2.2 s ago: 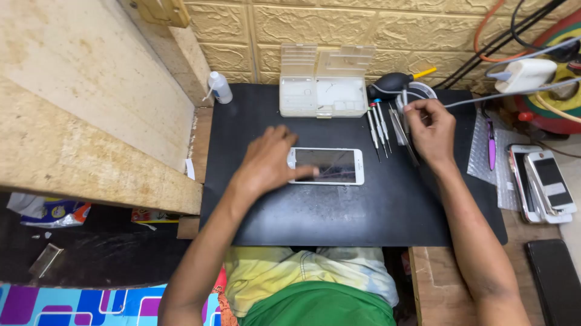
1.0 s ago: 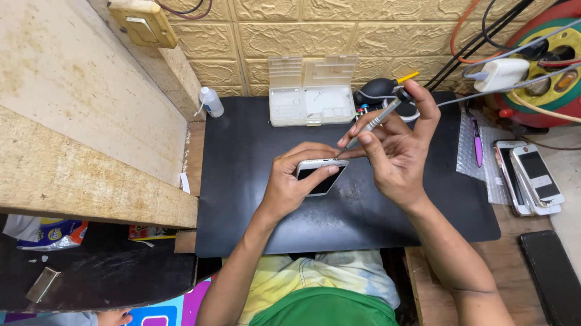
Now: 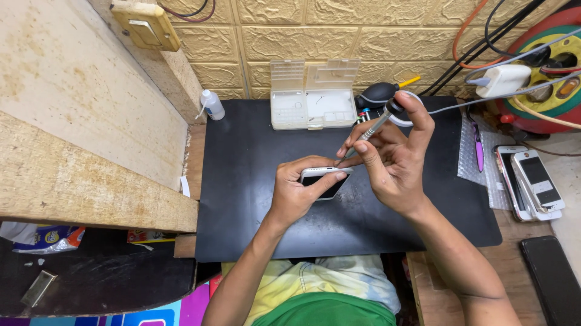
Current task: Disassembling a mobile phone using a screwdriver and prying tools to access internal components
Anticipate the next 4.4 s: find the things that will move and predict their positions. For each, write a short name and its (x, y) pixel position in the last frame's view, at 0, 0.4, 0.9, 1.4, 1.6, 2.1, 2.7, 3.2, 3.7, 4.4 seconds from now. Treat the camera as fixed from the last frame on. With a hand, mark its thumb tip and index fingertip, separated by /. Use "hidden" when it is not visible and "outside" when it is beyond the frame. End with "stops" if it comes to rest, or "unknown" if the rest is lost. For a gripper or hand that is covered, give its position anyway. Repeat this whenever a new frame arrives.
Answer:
silver screwdriver with black cap: (372, 130) (354, 133) (354, 139) (360, 139) stops
right hand: (357, 143)/(398, 100) (347, 150)/(372, 101) (340, 163)/(369, 113) (342, 157)/(376, 113) (341, 157)/(380, 114) (339, 159)/(383, 115) (344, 157)/(383, 115) (342, 156)/(381, 113) (338, 164)/(381, 116) (337, 163)/(382, 115)

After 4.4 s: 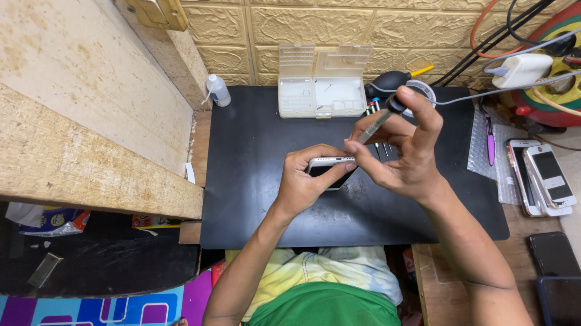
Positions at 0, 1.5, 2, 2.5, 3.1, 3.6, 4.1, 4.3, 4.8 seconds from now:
white smartphone: (332, 172) (333, 172) (332, 171) (329, 173) (330, 173) (340, 207) (342, 202) (339, 174) (335, 174)
silver screwdriver with black cap: (376, 126) (380, 119) (352, 146) (332, 158) (342, 144) (327, 131) (340, 123) (372, 111) (382, 130)
left hand: (354, 166)/(352, 159) (353, 166)/(349, 155) (353, 164)/(351, 153) (352, 170)/(348, 158) (353, 170)/(349, 160) (361, 212)/(359, 202) (362, 208)/(359, 198) (359, 180)/(357, 165) (354, 173)/(347, 162)
right hand: (349, 147)/(401, 96) (354, 144)/(410, 85) (351, 159)/(345, 153) (348, 163)/(359, 160) (352, 157)/(361, 147) (332, 137)/(336, 128) (342, 132)/(343, 123) (372, 112)/(362, 105) (361, 143)/(413, 99)

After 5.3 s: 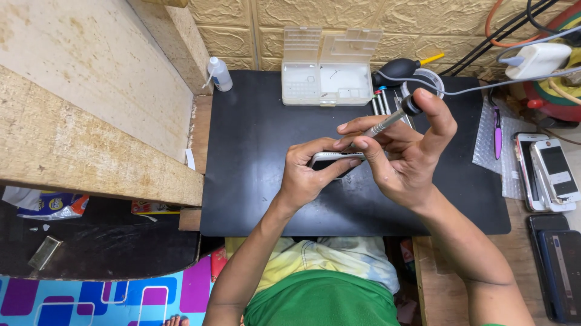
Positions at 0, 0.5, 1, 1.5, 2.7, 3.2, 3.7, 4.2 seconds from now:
silver screwdriver with black cap: (383, 125) (372, 125) (371, 127) (373, 125) (373, 127) (375, 124) (372, 123) (368, 130)
right hand: (361, 139)/(413, 101) (354, 143)/(397, 102) (354, 149)/(399, 102) (367, 141)/(405, 97) (348, 149)/(406, 100) (350, 141)/(404, 96) (360, 142)/(401, 94) (342, 153)/(396, 102)

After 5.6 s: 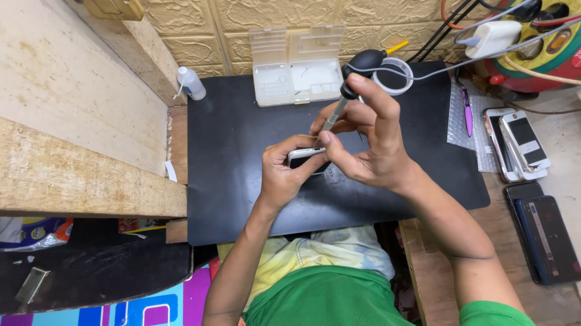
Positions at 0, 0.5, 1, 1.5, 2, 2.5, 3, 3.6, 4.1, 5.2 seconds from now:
white smartphone: (309, 160) (274, 162) (201, 184) (281, 160) (299, 156) (298, 160) (294, 162) stops
silver screwdriver with black cap: (336, 113) (277, 122) (176, 159) (293, 117) (308, 109) (296, 148) (283, 155) (293, 146) (296, 148) (285, 151)
left hand: (329, 155)/(324, 146) (285, 156)/(281, 151) (218, 170)/(212, 176) (301, 153)/(293, 144) (319, 153)/(309, 135) (319, 154)/(312, 138) (315, 156)/(310, 146) stops
right hand: (322, 138)/(354, 83) (274, 147)/(278, 94) (186, 172)/(155, 138) (282, 143)/(305, 86) (317, 122)/(301, 110) (308, 147)/(317, 147) (301, 152)/(314, 149) (311, 151)/(316, 143) (313, 150)/(318, 148) (296, 150)/(315, 146)

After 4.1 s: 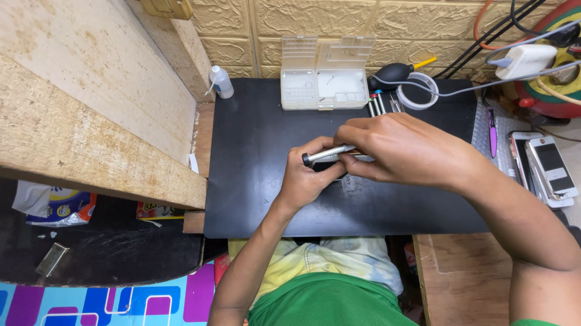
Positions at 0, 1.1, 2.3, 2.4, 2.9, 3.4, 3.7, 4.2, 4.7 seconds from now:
white smartphone: (329, 165) (324, 164) (341, 194) (341, 193) (340, 192) (340, 192) (338, 190) stops
silver screwdriver with black cap: (330, 153) (319, 154) (339, 122) (337, 121) (340, 114) (337, 116) (345, 113) (341, 118) (355, 111)
left hand: (352, 159)/(348, 150) (347, 159)/(343, 153) (361, 201)/(358, 185) (362, 202)/(358, 185) (361, 200)/(355, 184) (360, 201)/(355, 183) stops
right hand: (348, 156)/(352, 155) (331, 155)/(348, 153) (342, 130)/(350, 127) (341, 128)/(347, 123) (343, 121)/(341, 117) (337, 123)/(335, 118) (342, 121)/(340, 118) (340, 127)/(340, 122) (346, 123)/(347, 117)

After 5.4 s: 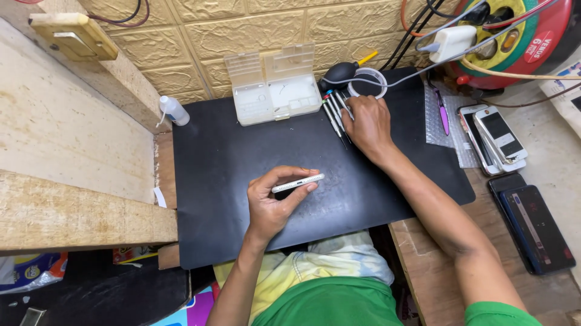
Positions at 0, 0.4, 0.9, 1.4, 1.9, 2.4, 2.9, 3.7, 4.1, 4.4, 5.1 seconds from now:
white smartphone: (297, 185) (298, 184) (299, 185) (296, 178) (296, 184) (291, 176) (292, 166) stops
flat metal pry tool: (352, 113) (352, 113) (352, 113) (352, 113) (368, 113) (342, 156) (361, 133) (334, 179) (331, 178) (331, 177) (334, 162)
left hand: (318, 185)/(309, 173) (318, 186)/(310, 173) (318, 186)/(310, 173) (317, 180)/(307, 169) (316, 184)/(308, 174) (309, 175)/(301, 169) (307, 157)/(300, 150) (293, 153)/(303, 150) stops
right hand: (343, 112)/(347, 109) (361, 123)/(362, 118) (361, 121)/(366, 120) (356, 120)/(362, 115) (361, 115)/(368, 111) (332, 162)/(330, 154) (349, 145)/(343, 139) (314, 169)/(317, 169) (312, 167)/(314, 171) (313, 166)/(315, 171) (314, 156)/(311, 159)

